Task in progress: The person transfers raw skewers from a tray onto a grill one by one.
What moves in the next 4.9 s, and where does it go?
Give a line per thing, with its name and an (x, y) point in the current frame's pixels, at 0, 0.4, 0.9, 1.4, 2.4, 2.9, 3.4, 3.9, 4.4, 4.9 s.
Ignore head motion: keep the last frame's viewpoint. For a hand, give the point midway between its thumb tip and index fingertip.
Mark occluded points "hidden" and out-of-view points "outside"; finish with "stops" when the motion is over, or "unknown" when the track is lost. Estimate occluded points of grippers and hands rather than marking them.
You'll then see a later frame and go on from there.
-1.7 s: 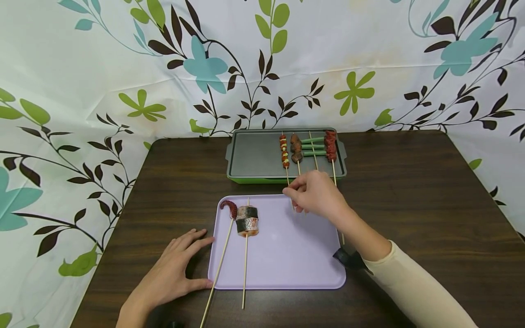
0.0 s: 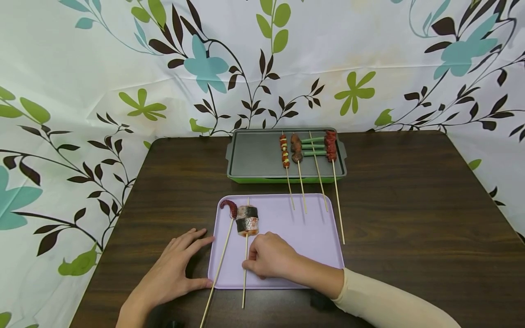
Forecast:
seaweed-wrapped roll skewer: (247, 221) (250, 221) (253, 221) (253, 221) (253, 221) (253, 192) (264, 165) (269, 155) (269, 153) (270, 149)
right hand: (246, 272) (254, 271) (264, 266) (267, 266) (269, 269) (266, 243) (267, 206) (266, 189) (265, 183) (266, 180)

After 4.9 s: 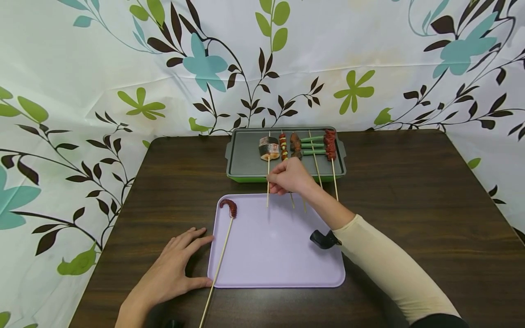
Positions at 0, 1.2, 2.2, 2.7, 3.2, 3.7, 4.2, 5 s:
right hand: (265, 179) (269, 185) (240, 227) (225, 257) (220, 267) (216, 270) (225, 269) (243, 263)

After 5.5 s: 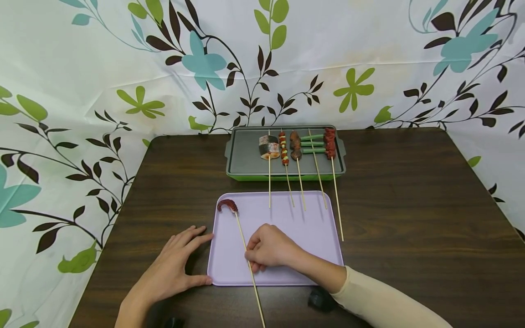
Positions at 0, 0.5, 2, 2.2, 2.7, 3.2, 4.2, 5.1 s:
red octopus tentacle skewer: (230, 206) (220, 194) (248, 142) stops
right hand: (245, 262) (236, 254) (244, 186) (244, 184) (245, 178) (245, 179) (248, 185) (267, 204)

